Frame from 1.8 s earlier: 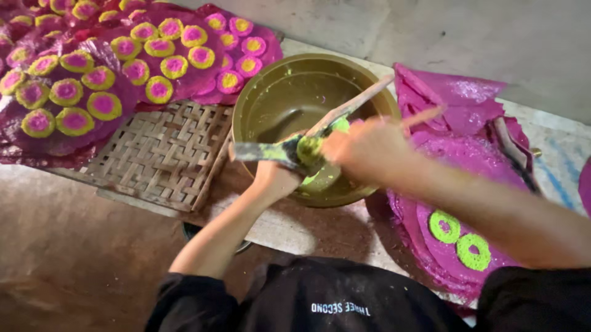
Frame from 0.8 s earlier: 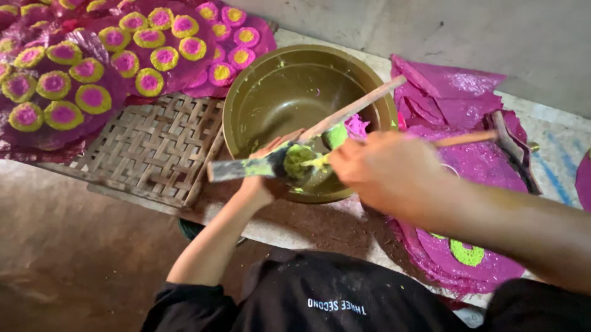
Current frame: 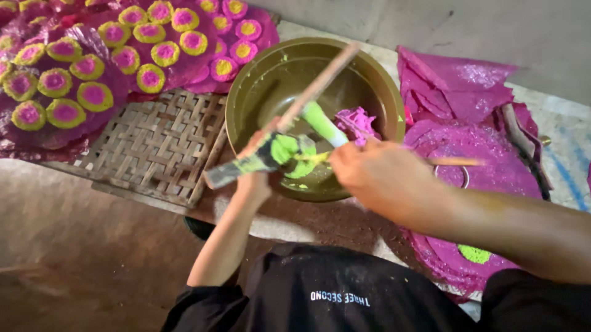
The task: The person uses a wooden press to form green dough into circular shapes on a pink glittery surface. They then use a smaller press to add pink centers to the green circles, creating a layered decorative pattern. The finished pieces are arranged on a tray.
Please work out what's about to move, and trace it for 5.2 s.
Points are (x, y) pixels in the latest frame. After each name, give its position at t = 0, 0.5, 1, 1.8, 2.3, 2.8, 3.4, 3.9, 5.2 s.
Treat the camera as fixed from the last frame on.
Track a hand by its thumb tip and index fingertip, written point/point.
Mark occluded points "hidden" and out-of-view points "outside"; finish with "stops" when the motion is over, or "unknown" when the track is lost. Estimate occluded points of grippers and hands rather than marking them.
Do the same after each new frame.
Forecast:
wooden dough press with green residue: (277, 146) (248, 120) (233, 103) (478, 259) (519, 243) outside outside outside outside
wooden spatula with green dough: (388, 160) (326, 182) (330, 177) (333, 171) stops
white ring mold: (452, 175) (452, 175) (452, 175) (452, 175) (452, 175) (452, 175) (435, 188) (437, 193) (436, 195)
round tray of pink glittery sheets: (471, 203) (471, 203) (471, 203) (471, 203) (471, 203) (444, 199) (454, 198) (454, 198) (444, 197)
lump of green dough: (303, 161) (284, 162) (287, 162) (295, 159) stops
left hand: (286, 152)/(277, 116) (263, 130)/(247, 102) (243, 113)/(221, 87) (446, 266)/(443, 239) (521, 269)/(523, 248) (401, 195)/(379, 170) (434, 216)/(442, 198) (435, 217)/(443, 207) (409, 208)/(388, 179)
right hand: (351, 170)/(346, 161) (330, 189)/(321, 169) (330, 183)/(323, 170) (552, 309)/(579, 279) (577, 315)/(514, 270) (581, 305)/(548, 264) outside/(575, 271) outside outside

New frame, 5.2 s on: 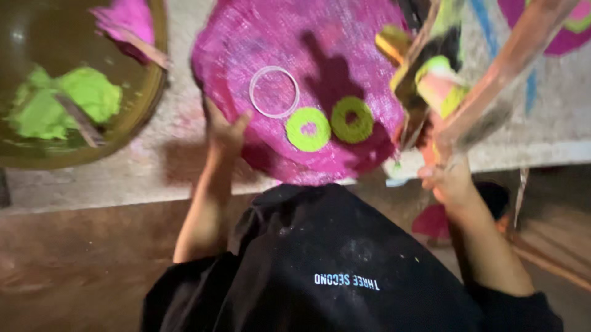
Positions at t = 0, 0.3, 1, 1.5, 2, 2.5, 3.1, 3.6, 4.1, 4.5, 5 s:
wooden dough press with green residue: (441, 85) (460, 102) (469, 121) (432, 65) (320, 108) (306, 100) (287, 98) (267, 101) (389, 56) (441, 91) (441, 99)
white ring mold: (274, 92) (274, 92) (274, 92) (292, 115) (274, 132) (274, 132) (274, 132) (274, 132) (272, 121) (266, 126) (266, 129)
left hand: (249, 113)/(211, 82) (248, 103)/(212, 69) (252, 117)/(218, 93) (287, 145)/(286, 126) (213, 87)/(243, 46) (202, 94)/(196, 69) (183, 85)/(194, 75) (149, 82)/(173, 68) (289, 102)/(273, 84) (286, 112)/(278, 107) (270, 116)/(269, 113)
right hand: (418, 173)/(423, 104) (424, 179)/(431, 118) (409, 183)/(429, 131) (413, 147)/(410, 84) (399, 119)/(357, 134) (366, 84)/(358, 106) (331, 93)/(348, 120) (310, 102)/(316, 117) (453, 80)/(393, 89) (476, 149)/(406, 112) (469, 156)/(407, 116)

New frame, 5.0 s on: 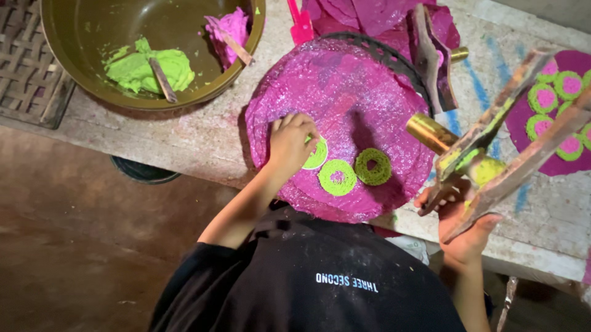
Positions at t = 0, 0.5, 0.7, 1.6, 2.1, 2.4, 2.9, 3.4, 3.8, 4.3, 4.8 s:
wooden dough press with green residue: (482, 166) (476, 166) (479, 166) (482, 179) (487, 188) (482, 180) (461, 163) (365, 151) (344, 123) (347, 121) (335, 128)
white ring mold: (310, 151) (311, 147) (312, 144) (332, 133) (341, 148) (341, 148) (339, 139) (321, 144) stops
round tray of pink glittery sheets: (339, 129) (339, 129) (339, 129) (339, 129) (370, 139) (366, 128) (352, 120) stops
left hand: (316, 142)/(315, 139) (311, 171)/(306, 116) (314, 164)/(308, 108) (319, 153)/(325, 148) (315, 160)/(312, 140) (310, 158)/(310, 146) (324, 162)/(327, 147) (276, 74)/(336, 66) (259, 60)/(280, 73) (276, 67)/(289, 78) (266, 69)/(280, 84)
right hand: (503, 222)/(444, 175) (493, 223)/(439, 177) (498, 223)/(442, 178) (498, 232)/(447, 184) (500, 248)/(449, 194) (499, 236)/(445, 188) (483, 218)/(426, 181) (409, 167)/(383, 192) (378, 132)/(376, 158) (374, 133)/(380, 146) (366, 136)/(369, 159)

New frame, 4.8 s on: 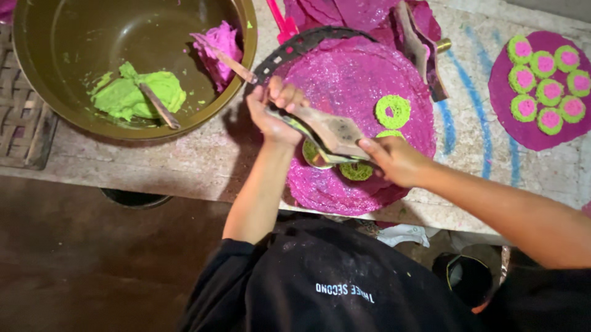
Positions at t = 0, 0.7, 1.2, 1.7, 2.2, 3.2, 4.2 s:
wooden dough press with green residue: (332, 135) (351, 121) (412, 136) (448, 145) (350, 249) outside (7, 54)
wooden spatula with green dough: (159, 106) (159, 106) (159, 106) (159, 106) (159, 106) (162, 101) (144, 112)
white ring mold: (319, 152) (319, 152) (319, 151) (327, 111) (319, 106) stops
lump of green dough: (139, 94) (139, 94) (139, 94) (139, 94) (139, 94) (103, 84) (97, 86)
left hand: (258, 84)/(273, 98) (297, 106)/(301, 102) (320, 175)/(315, 115) (350, 151)/(354, 77) (323, 253)/(343, 235) outside (41, 57)/outside
right hand: (363, 140)/(367, 161) (380, 137)/(378, 146) (431, 182)/(397, 168) (427, 198)/(414, 183) (403, 261)/(381, 219) (137, 99)/(154, 67) (147, 127)/(135, 112)

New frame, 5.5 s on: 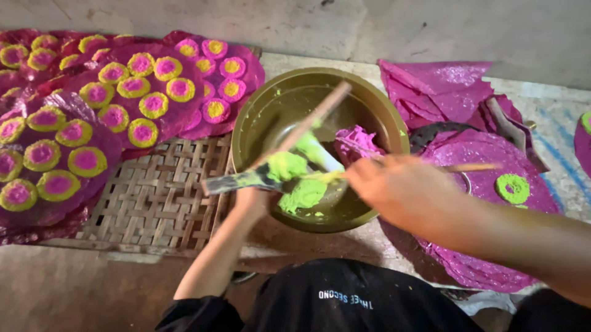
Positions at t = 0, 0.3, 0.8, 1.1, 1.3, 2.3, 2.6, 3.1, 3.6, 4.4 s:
wooden dough press with green residue: (282, 164) (300, 165) (302, 168) (277, 156) (291, 163) (285, 165) (288, 166) (257, 134) (261, 122) (241, 143)
wooden spatula with green dough: (397, 172) (375, 174) (379, 187) (421, 171) (410, 168) (425, 167) (379, 177) (318, 187) (327, 185) (333, 162)
lump of green dough: (305, 194) (305, 194) (305, 194) (305, 194) (305, 194) (305, 194) (305, 194) (290, 189) (294, 184) (301, 183)
left hand: (289, 181)/(286, 151) (308, 184)/(305, 142) (313, 182)/(309, 129) (286, 157)/(283, 134) (295, 163)/(292, 134) (289, 174)/(285, 130) (302, 168)/(292, 132) (275, 137)/(254, 109) (274, 139)/(262, 113) (252, 183)/(255, 161)
right hand: (377, 189)/(363, 176) (340, 186)/(335, 174) (343, 191)/(342, 182) (395, 188)/(363, 175) (385, 182)/(361, 169) (417, 192)/(392, 174) (338, 183)/(331, 170) (320, 196)/(316, 182) (330, 190)/(327, 181) (343, 167)/(330, 150)

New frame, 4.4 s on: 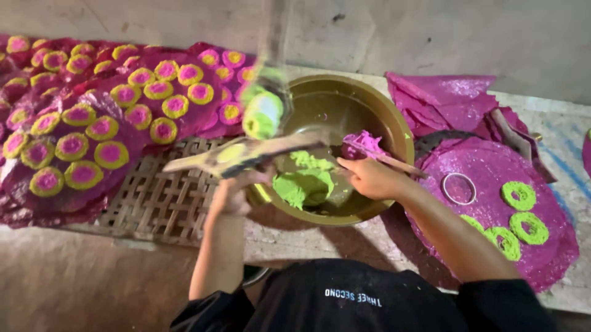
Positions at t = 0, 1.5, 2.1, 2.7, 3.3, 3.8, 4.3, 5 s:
wooden dough press with green residue: (249, 143) (575, 228) outside outside (536, 224) (539, 219) (505, 220) (498, 219)
wooden spatula with green dough: (337, 166) (447, 183) stops
white ring mold: (459, 188) (459, 188) (459, 188) (466, 193) (548, 204) stops
round tray of pink glittery sheets: (491, 214) (532, 206) (515, 203) (565, 186) stops
wooden spatula with pink dough: (388, 160) (428, 160) (474, 174) stops
left hand: (258, 181)/(262, 161) (405, 189)/(393, 169) (398, 208)/(380, 197) (444, 238)/(443, 210) (467, 164)/(494, 154) (474, 173)/(487, 160) (430, 175)/(444, 174) (438, 166)/(451, 170)
right hand: (347, 170)/(335, 154) (566, 288)/(549, 250) outside/(572, 239) outside/(582, 227) outside/(523, 260) outside/(558, 258) (550, 231)/(535, 264) (535, 233)/(524, 258)

